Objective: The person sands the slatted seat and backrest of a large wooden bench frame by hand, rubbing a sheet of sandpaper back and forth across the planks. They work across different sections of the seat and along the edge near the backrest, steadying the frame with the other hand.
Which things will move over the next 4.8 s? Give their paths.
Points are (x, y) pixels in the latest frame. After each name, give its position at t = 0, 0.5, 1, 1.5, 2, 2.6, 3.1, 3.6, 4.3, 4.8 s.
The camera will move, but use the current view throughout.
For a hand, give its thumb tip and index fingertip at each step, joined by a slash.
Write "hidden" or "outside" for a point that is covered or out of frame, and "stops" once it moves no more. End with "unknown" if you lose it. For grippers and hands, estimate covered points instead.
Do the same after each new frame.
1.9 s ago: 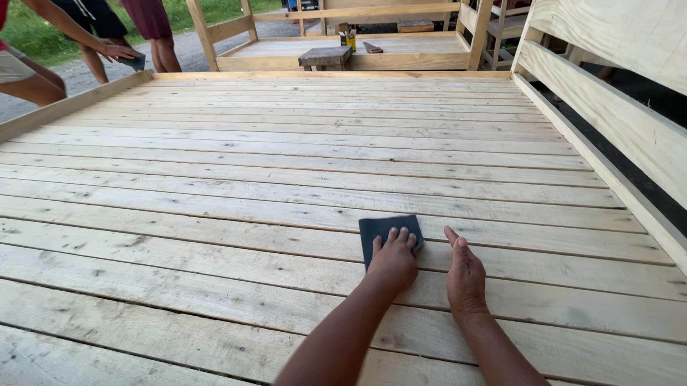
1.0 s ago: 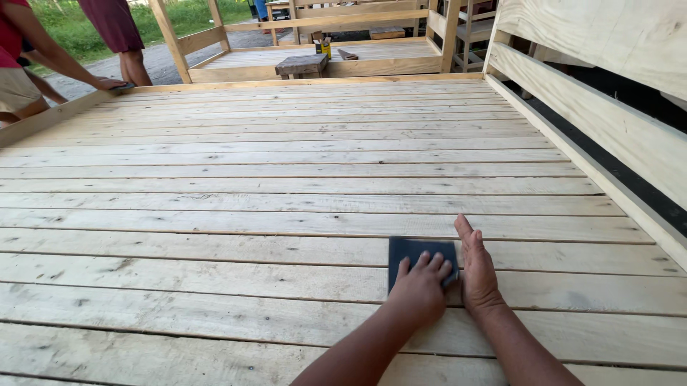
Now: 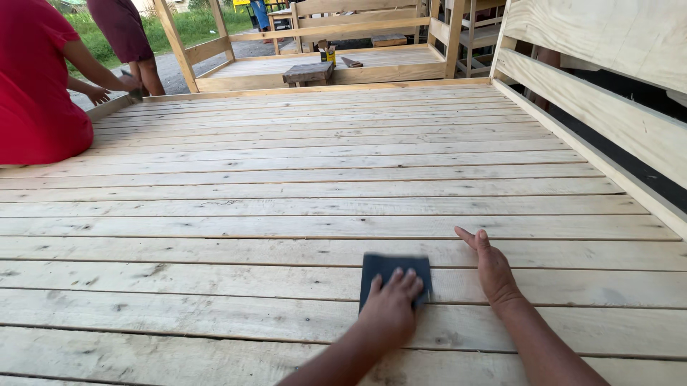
dark sandpaper sheet: (394, 279) (364, 281) (375, 273) (311, 251) (287, 246) (288, 249) (313, 248) (335, 235) (310, 227) (345, 220)
left hand: (408, 311)/(418, 283) (385, 306)/(389, 279) (394, 303)/(393, 275) (339, 267)/(333, 245) (313, 255)/(308, 234) (316, 256)/(311, 234) (334, 259)/(335, 243) (358, 243)/(361, 217) (347, 229)/(338, 213) (366, 232)/(359, 216)
right hand: (480, 224)/(452, 224) (447, 230)/(433, 234) (440, 233)/(430, 235) (443, 232)/(430, 238) (445, 229)/(432, 234) (457, 224)/(440, 226) (461, 225)/(445, 230) (457, 226)/(444, 225) (442, 226)/(439, 212) (436, 224)/(434, 206)

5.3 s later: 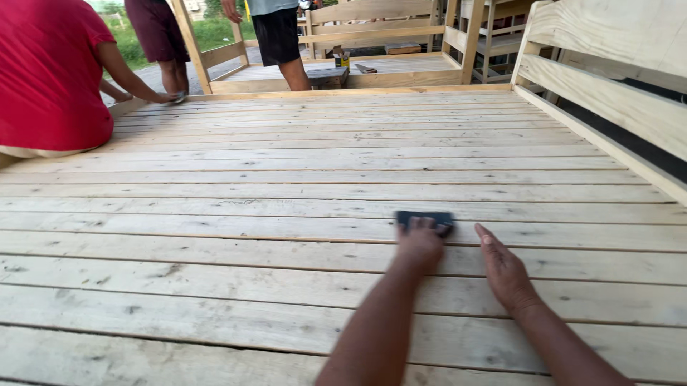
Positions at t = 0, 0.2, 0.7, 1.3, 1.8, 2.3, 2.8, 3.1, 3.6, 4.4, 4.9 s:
dark sandpaper sheet: (424, 223) (290, 216) (305, 207) (297, 196) (332, 201) (387, 226) (400, 213) (441, 219) (424, 200) (456, 199) (529, 229)
left hand: (447, 232)/(449, 218) (324, 223)/(320, 207) (322, 210)/(325, 204) (313, 206)/(316, 191) (345, 207)/(355, 199) (380, 232)/(375, 235) (335, 209)/(326, 195) (320, 227)/(306, 210) (311, 227)/(303, 210) (308, 226)/(299, 209) (305, 226)/(295, 210)
right hand: (481, 232)/(474, 219) (491, 232)/(488, 220) (410, 234)/(416, 223) (419, 242)/(423, 235) (417, 242)/(419, 237) (413, 232)/(440, 218) (401, 222)/(404, 228) (424, 234)/(431, 199) (396, 204)/(410, 184) (422, 198)/(434, 185) (497, 226)/(518, 208)

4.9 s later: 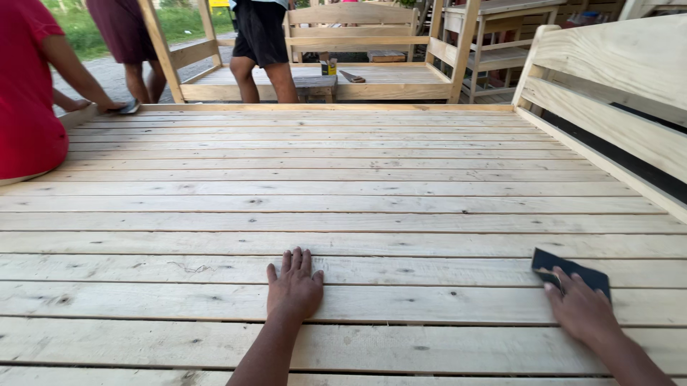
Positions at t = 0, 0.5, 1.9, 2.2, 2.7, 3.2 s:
dark sandpaper sheet: (570, 276) (560, 267) (552, 252) (546, 248) (487, 248) (567, 258)
left hand: (319, 272)/(304, 250) (400, 282)/(380, 251) (404, 281)/(384, 251) (404, 282)/(383, 251) (402, 281)/(382, 250) (395, 281)/(378, 252)
right hand: (535, 271)/(552, 250) (524, 258)/(537, 238) (513, 251)/(521, 237) (507, 245)/(521, 230) (452, 244)/(453, 232) (525, 243)/(543, 234)

